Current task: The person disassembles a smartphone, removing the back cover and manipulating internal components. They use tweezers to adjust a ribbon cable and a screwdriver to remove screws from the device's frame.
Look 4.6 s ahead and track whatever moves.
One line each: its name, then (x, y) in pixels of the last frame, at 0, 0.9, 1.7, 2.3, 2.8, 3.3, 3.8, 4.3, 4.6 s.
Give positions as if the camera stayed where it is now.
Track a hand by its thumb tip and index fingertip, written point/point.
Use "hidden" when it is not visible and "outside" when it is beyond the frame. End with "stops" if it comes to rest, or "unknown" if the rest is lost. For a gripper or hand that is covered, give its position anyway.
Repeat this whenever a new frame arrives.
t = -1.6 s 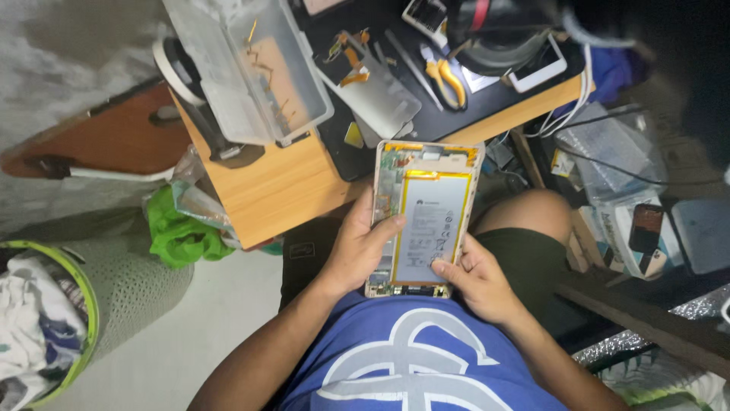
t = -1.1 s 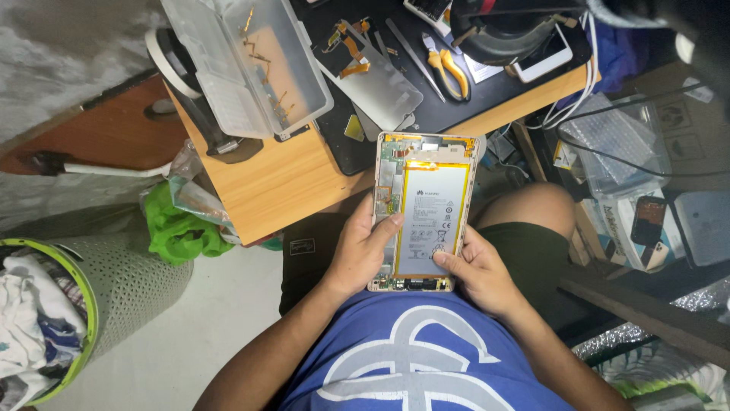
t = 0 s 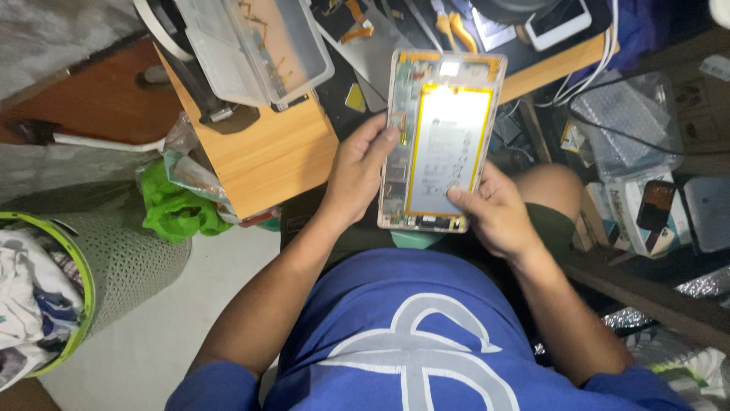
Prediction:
opened Huawei smartphone with exposed battery: (440, 142) (447, 117) (439, 113) (416, 122) (427, 154) (432, 169) (417, 140) (423, 103) (433, 98)
metal tweezers: (423, 5) (423, 5) (423, 5) (423, 5) (423, 5) outside (441, 83) (473, 188) (465, 190)
left hand: (394, 132)/(407, 118) (405, 195)/(400, 132) (405, 197)/(398, 133) (400, 204)/(385, 150) (405, 227)/(396, 168) (405, 235)/(398, 177) (394, 210)/(385, 155) (397, 189)/(385, 129) (403, 188)/(392, 127)
right hand: (451, 193)/(446, 158) (460, 171)/(459, 134) (415, 193)/(411, 179) (408, 218)/(399, 197) (429, 189)/(420, 186) (435, 34)/(433, 30) (454, 102)/(449, 78) (444, 190)/(449, 181) (439, 191)/(445, 183)

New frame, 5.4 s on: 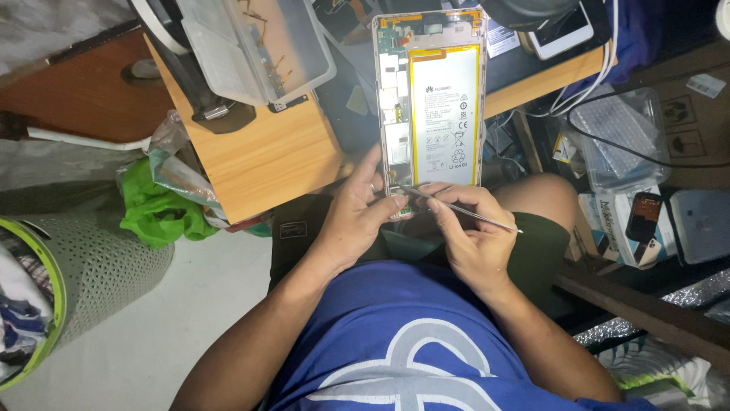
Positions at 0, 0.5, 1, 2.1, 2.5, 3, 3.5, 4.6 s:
opened Huawei smartphone with exposed battery: (431, 111) (421, 117) (421, 120) (422, 122) (426, 124) (421, 116) (419, 118) (407, 102)
metal tweezers: (461, 209) (443, 230) (451, 217) (435, 241) (441, 246) (445, 227) (448, 233) (500, 201)
left hand: (404, 199)/(392, 136) (400, 202)/(387, 137) (401, 204)/(386, 136) (406, 199)/(389, 134) (401, 203)/(391, 140) (402, 205)/(388, 138) (388, 188)/(385, 139) (374, 182)/(373, 132)
right hand: (436, 203)/(440, 197) (423, 216)/(430, 207) (424, 209)/(430, 198) (417, 217)/(419, 205) (421, 220)/(418, 208) (427, 214)/(431, 200) (426, 216)/(426, 203) (479, 192)/(479, 179)

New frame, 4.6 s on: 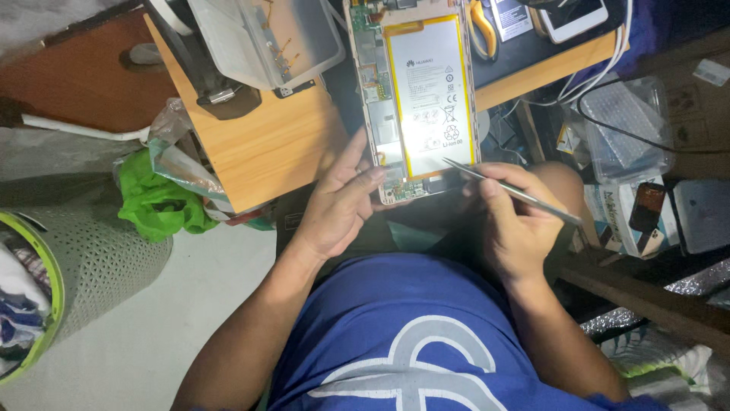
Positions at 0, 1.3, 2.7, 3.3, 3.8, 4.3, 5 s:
opened Huawei smartphone with exposed battery: (413, 91) (417, 88) (428, 105) (438, 106) (430, 105) (420, 101) (423, 104)
metal tweezers: (511, 191) (470, 201) (432, 201) (418, 186) (412, 212) (457, 180) (473, 157)
left hand: (378, 173)/(377, 123) (383, 167)/(380, 115) (394, 176)/(389, 123) (398, 182)/(394, 124) (395, 179)/(391, 121) (380, 176)/(381, 121) (386, 177)/(389, 122)
right hand: (485, 184)/(485, 171) (445, 202)/(444, 188) (421, 208)/(415, 184) (409, 202)/(413, 190) (408, 207)/(416, 194) (425, 186)/(425, 176) (460, 174)/(451, 164)

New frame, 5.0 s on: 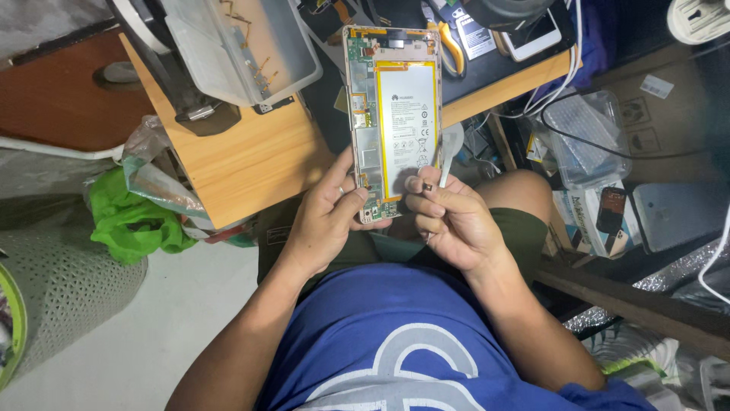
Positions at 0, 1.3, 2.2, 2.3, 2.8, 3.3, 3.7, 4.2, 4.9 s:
opened Huawei smartphone with exposed battery: (395, 122) (395, 143) (356, 110) (354, 109) (361, 107) (365, 114) (378, 120) (377, 121) (369, 117)
metal tweezers: (445, 171) (269, 185) (482, 198) (483, 197) (487, 194) (443, 237) (422, 261) (422, 263) (475, 212)
left hand: (363, 193)/(363, 140) (348, 197)/(356, 177) (325, 184)/(325, 137) (323, 184)/(324, 136) (328, 185)/(326, 136) (336, 187)/(330, 139) (347, 190)/(345, 141) (348, 189)/(344, 140) (339, 194)/(337, 145)
right hand: (433, 188)/(425, 178) (256, 204)/(259, 197) (459, 204)/(463, 192) (462, 203)/(467, 189) (468, 198)/(473, 186) (416, 229)/(417, 221) (394, 242)/(395, 233) (396, 243)/(397, 235) (454, 203)/(454, 192)

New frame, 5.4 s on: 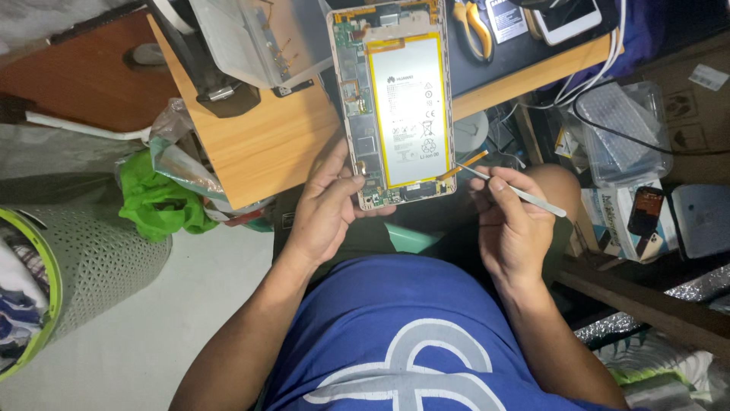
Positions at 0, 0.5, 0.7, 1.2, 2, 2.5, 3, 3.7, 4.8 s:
opened Huawei smartphone with exposed battery: (392, 103) (396, 105) (396, 105) (408, 112) (395, 184) (419, 187) (382, 141) (368, 135) (363, 92)
metal tweezers: (513, 191) (543, 191) (551, 193) (473, 177) (472, 157) (263, 140) hidden hidden hidden
small translucent plastic tool case with dark label: hidden hidden hidden hidden hidden hidden hidden (655, 374) (624, 393)
left hand: (357, 177)/(361, 130) (359, 176)/(362, 128) (359, 175)/(361, 127) (361, 182)/(363, 136) (363, 186)/(375, 172) (372, 196)/(377, 178) (340, 175)/(337, 157) (384, 154)/(388, 133) (345, 113)/(355, 90)
right hand: (500, 183)/(500, 174) (540, 181)/(530, 180) (525, 186)/(504, 191) (449, 190)/(441, 180) (466, 174)/(462, 150) (280, 153)/(278, 145) (276, 174)/(279, 155) (647, 404)/(666, 410) outside

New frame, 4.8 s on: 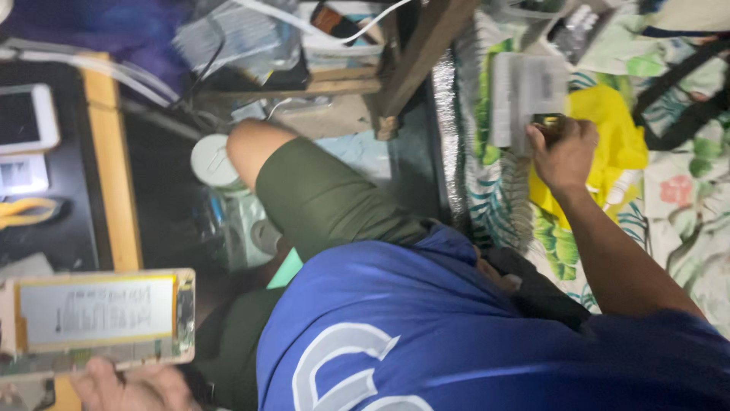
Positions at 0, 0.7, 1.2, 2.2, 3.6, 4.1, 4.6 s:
opened Huawei smartphone with exposed battery: (86, 322) (93, 319) (112, 310) (108, 315) (90, 292) (85, 296) (97, 298)
left hand: (98, 349)/(82, 329) (88, 362)/(78, 336) (109, 347)/(92, 318) (104, 347)/(83, 320) (88, 329)/(76, 312) (86, 333)/(75, 312) (97, 334)/(87, 311)
right hand: (537, 133)/(558, 128) (529, 141)/(581, 115) (491, 171)/(515, 131) (522, 154)/(531, 127) unknown

